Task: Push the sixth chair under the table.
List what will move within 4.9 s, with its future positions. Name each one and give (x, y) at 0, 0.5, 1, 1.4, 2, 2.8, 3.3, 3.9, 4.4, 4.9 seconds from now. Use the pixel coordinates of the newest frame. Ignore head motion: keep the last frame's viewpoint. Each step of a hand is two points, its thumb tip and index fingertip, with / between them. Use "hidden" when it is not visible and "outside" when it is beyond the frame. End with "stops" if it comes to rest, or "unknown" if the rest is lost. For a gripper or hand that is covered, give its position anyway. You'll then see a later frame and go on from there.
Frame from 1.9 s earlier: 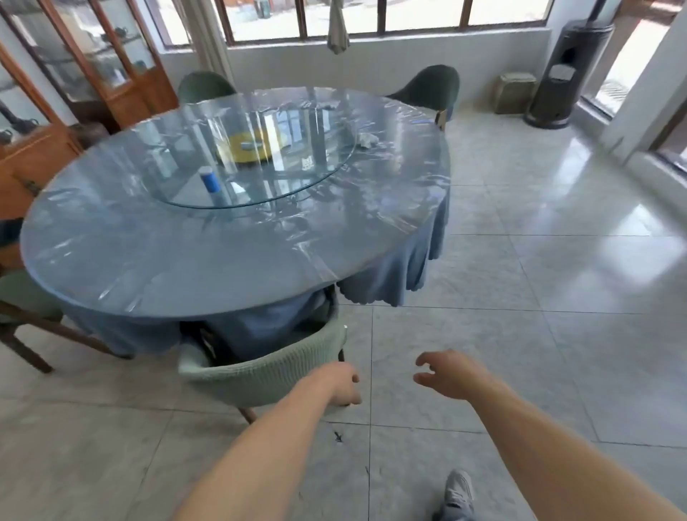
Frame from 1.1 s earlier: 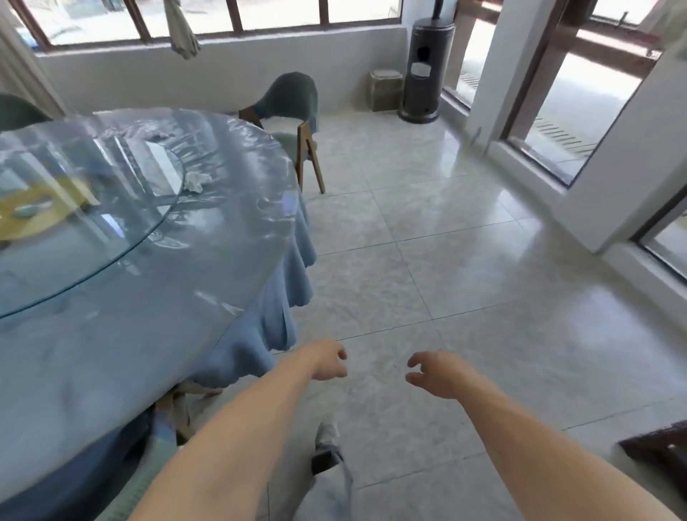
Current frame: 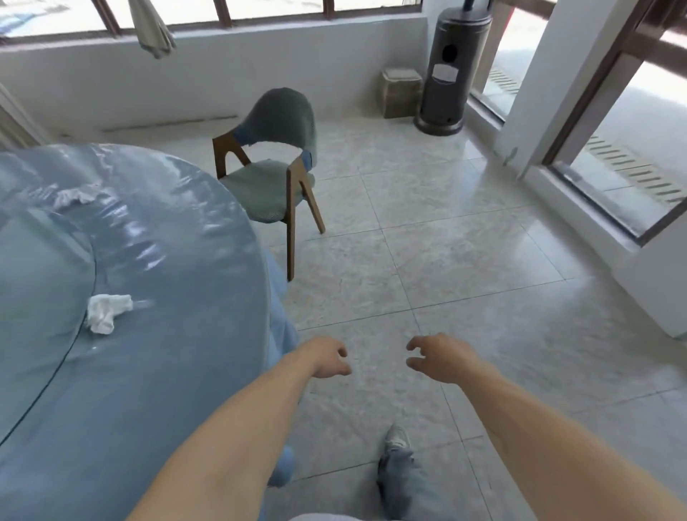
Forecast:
green chair with wooden arms: (268, 170) (268, 170) (268, 170) (268, 170) (268, 170) (268, 170) (268, 170) (272, 145) (271, 145) (253, 151)
left hand: (352, 364)/(344, 350) (366, 254)/(358, 250) (347, 175)/(342, 177) (344, 140)/(340, 144) (352, 95)/(346, 100) (281, 74)/(276, 81) (270, 98)/(267, 109) (293, 91)/(297, 108) (304, 107)/(295, 114) (283, 120)/(276, 125)
right hand: (406, 352)/(408, 340) (410, 239)/(410, 237) (374, 166)/(376, 168) (370, 136)/(371, 139) (376, 86)/(375, 90) (292, 66)/(288, 70) (262, 90)/(257, 98) (290, 88)/(282, 101) (279, 99)/(280, 107) (261, 111)/(263, 120)

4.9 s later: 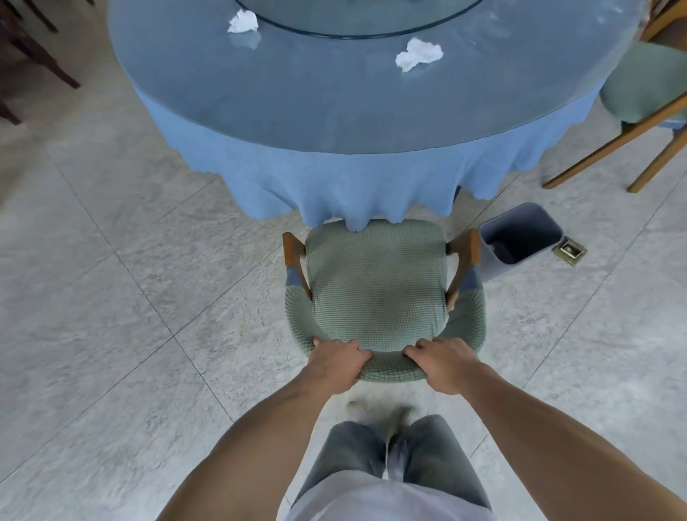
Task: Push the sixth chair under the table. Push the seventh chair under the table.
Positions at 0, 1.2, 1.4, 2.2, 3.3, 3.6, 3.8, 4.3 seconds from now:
green chair with wooden arms: (383, 295) (379, 217) (376, 214) (464, 180) stops
left hand: (353, 367)/(366, 351) (359, 228)/(360, 218) (374, 217)/(365, 211) (553, 206)/(550, 203) outside outside outside outside
right hand: (427, 366)/(407, 350) (413, 215)/(403, 208) (419, 206)/(411, 202) (626, 245)/(626, 236) outside outside outside outside

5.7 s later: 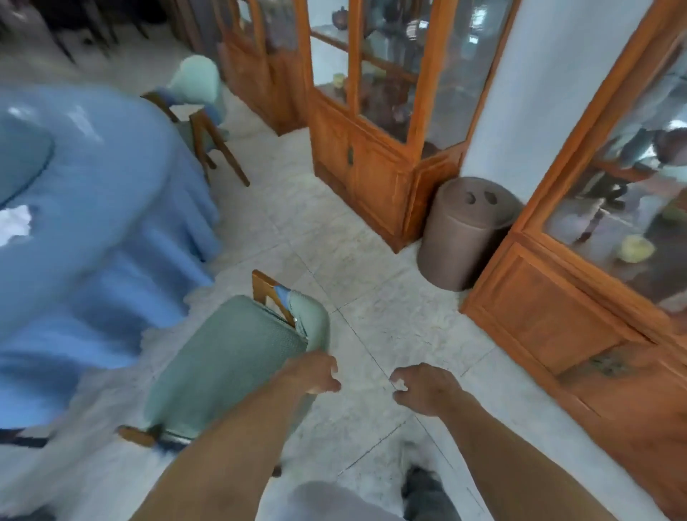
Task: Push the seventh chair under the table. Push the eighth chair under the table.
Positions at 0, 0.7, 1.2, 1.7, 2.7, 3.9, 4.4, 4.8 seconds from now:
green chair with wooden arms: (231, 365) (249, 372) (253, 372) (212, 348) (145, 288) (172, 260) stops
left hand: (343, 386)/(341, 372) (301, 417)/(281, 407) (294, 410)/(282, 395) (224, 381)/(226, 365) (126, 295)/(129, 287) (163, 199)/(165, 204) (221, 144)/(219, 151) (235, 121)/(234, 127)
right hand: (394, 388)/(390, 375) (342, 361)/(318, 347) (317, 367)/(296, 368) (256, 340)/(239, 348) (149, 261)/(131, 276) (194, 188)/(196, 191) (254, 140)/(255, 144) (266, 120)/(268, 125)

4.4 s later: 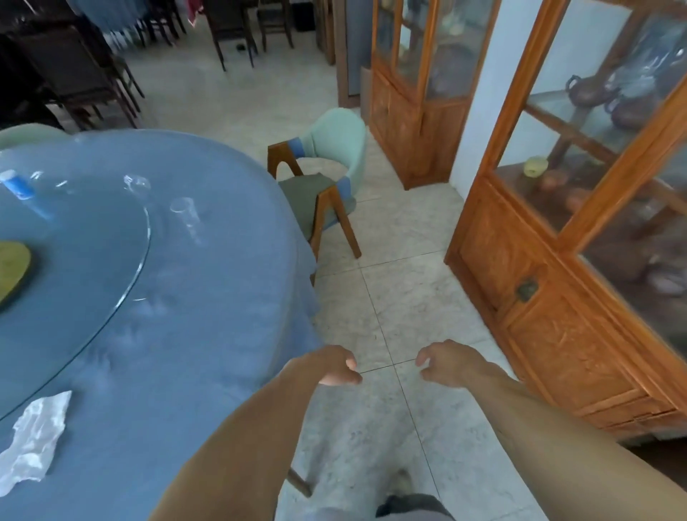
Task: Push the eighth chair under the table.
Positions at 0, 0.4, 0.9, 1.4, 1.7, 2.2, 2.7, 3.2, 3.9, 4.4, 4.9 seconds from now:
green chair with wooden arms: (320, 180) (320, 180) (320, 180) (320, 180) (320, 180) (320, 180) (320, 180) (320, 180) (318, 176) (306, 182) (275, 199)
left hand: (363, 374)/(354, 365) (390, 301)/(381, 297) (386, 224)/(381, 224) (393, 177)/(388, 179) (410, 146)/(404, 150) (386, 122)/(380, 128) (350, 108)/(343, 115) (344, 121)/(338, 134) (357, 122)/(348, 130) (343, 131)/(334, 138) (303, 152)/(294, 156)
right hand: (423, 369)/(418, 361) (443, 304)/(440, 302) (420, 219)/(418, 222) (424, 173)/(422, 177) (438, 140)/(434, 144) (416, 117)/(412, 122) (363, 97)/(359, 102) (339, 109)/(332, 117) (344, 117)/(339, 124) (326, 123)/(325, 131) (285, 140)/(285, 149)

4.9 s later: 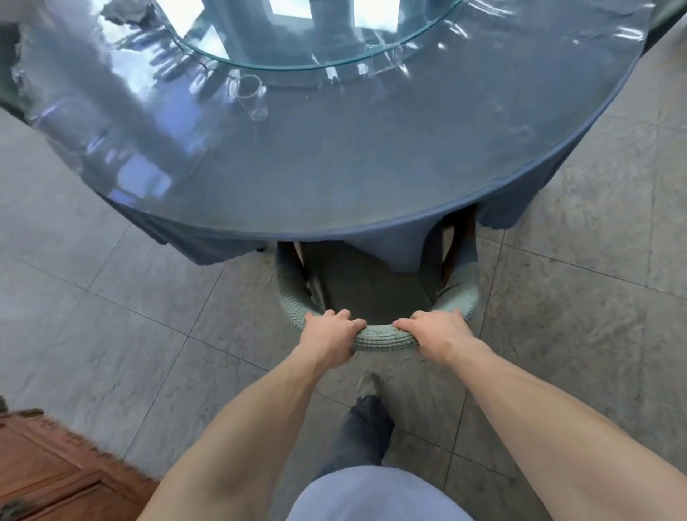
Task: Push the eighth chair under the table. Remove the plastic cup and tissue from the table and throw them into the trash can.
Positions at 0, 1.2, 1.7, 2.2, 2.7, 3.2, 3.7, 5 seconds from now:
green chair with wooden arms: (376, 288) (387, 275) stops
clear plastic cup: (250, 92) (250, 92) (250, 92) (250, 92) (250, 92) (252, 92) (248, 96) (219, 205)
clear plastic cup: (378, 61) (378, 61) (378, 61) (378, 61) (378, 61) (378, 81) (378, 92) (283, 200)
left hand: (350, 346)/(360, 326) (381, 276)/(379, 260) (384, 191)/(378, 176) (327, 151)/(316, 138) (262, 102)/(232, 67) (258, 107)/(246, 77) (251, 105)/(242, 82) (223, 211)/(207, 195)
right hand: (421, 336)/(393, 321) (434, 261)/(427, 252) (480, 150)/(468, 148) (429, 96)/(413, 96) (376, 67)/(365, 27) (382, 75)/(370, 56) (388, 89)/(382, 77) (286, 218)/(280, 192)

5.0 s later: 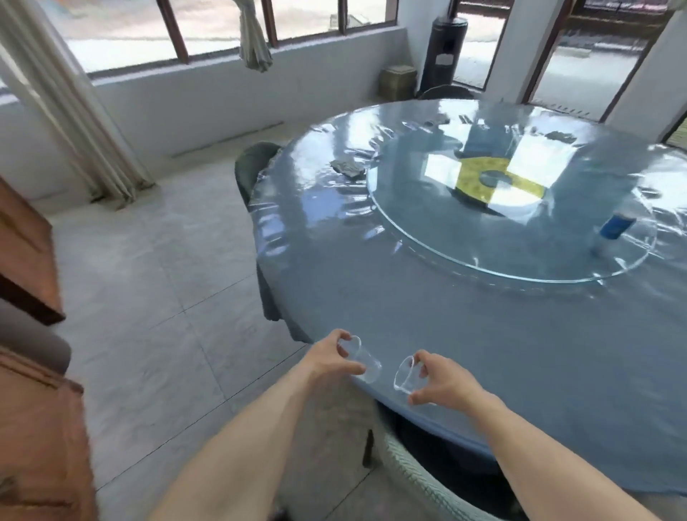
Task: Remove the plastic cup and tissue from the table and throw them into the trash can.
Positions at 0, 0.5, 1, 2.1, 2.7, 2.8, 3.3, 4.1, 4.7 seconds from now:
clear plastic cup: (362, 359) (208, 325) (161, 273) (219, 166) (293, 177) (306, 178) (348, 189) (319, 155) (223, 114)
clear plastic cup: (410, 376) (253, 331) (186, 278) (224, 170) (297, 183) (309, 184) (349, 194) (322, 160) (227, 118)
crumpled white tissue: (348, 169) (348, 169) (348, 169) (348, 169) (348, 169) (348, 169) (348, 169) (301, 147) (193, 119)
left hand: (365, 369)/(354, 341) (203, 328)/(198, 312) (159, 272)/(150, 268) (217, 161)/(223, 166) (265, 165)/(278, 160) (277, 167)/(291, 162) (338, 175)/(358, 166) (291, 138)/(297, 143) (180, 115)/(189, 119)
right hand: (409, 400)/(410, 367) (249, 342)/(252, 323) (182, 289)/(181, 271) (210, 169)/(225, 165) (283, 178)/(303, 178) (295, 179)/(315, 179) (340, 187)/(358, 190) (310, 153)/(326, 154) (213, 117)/(226, 111)

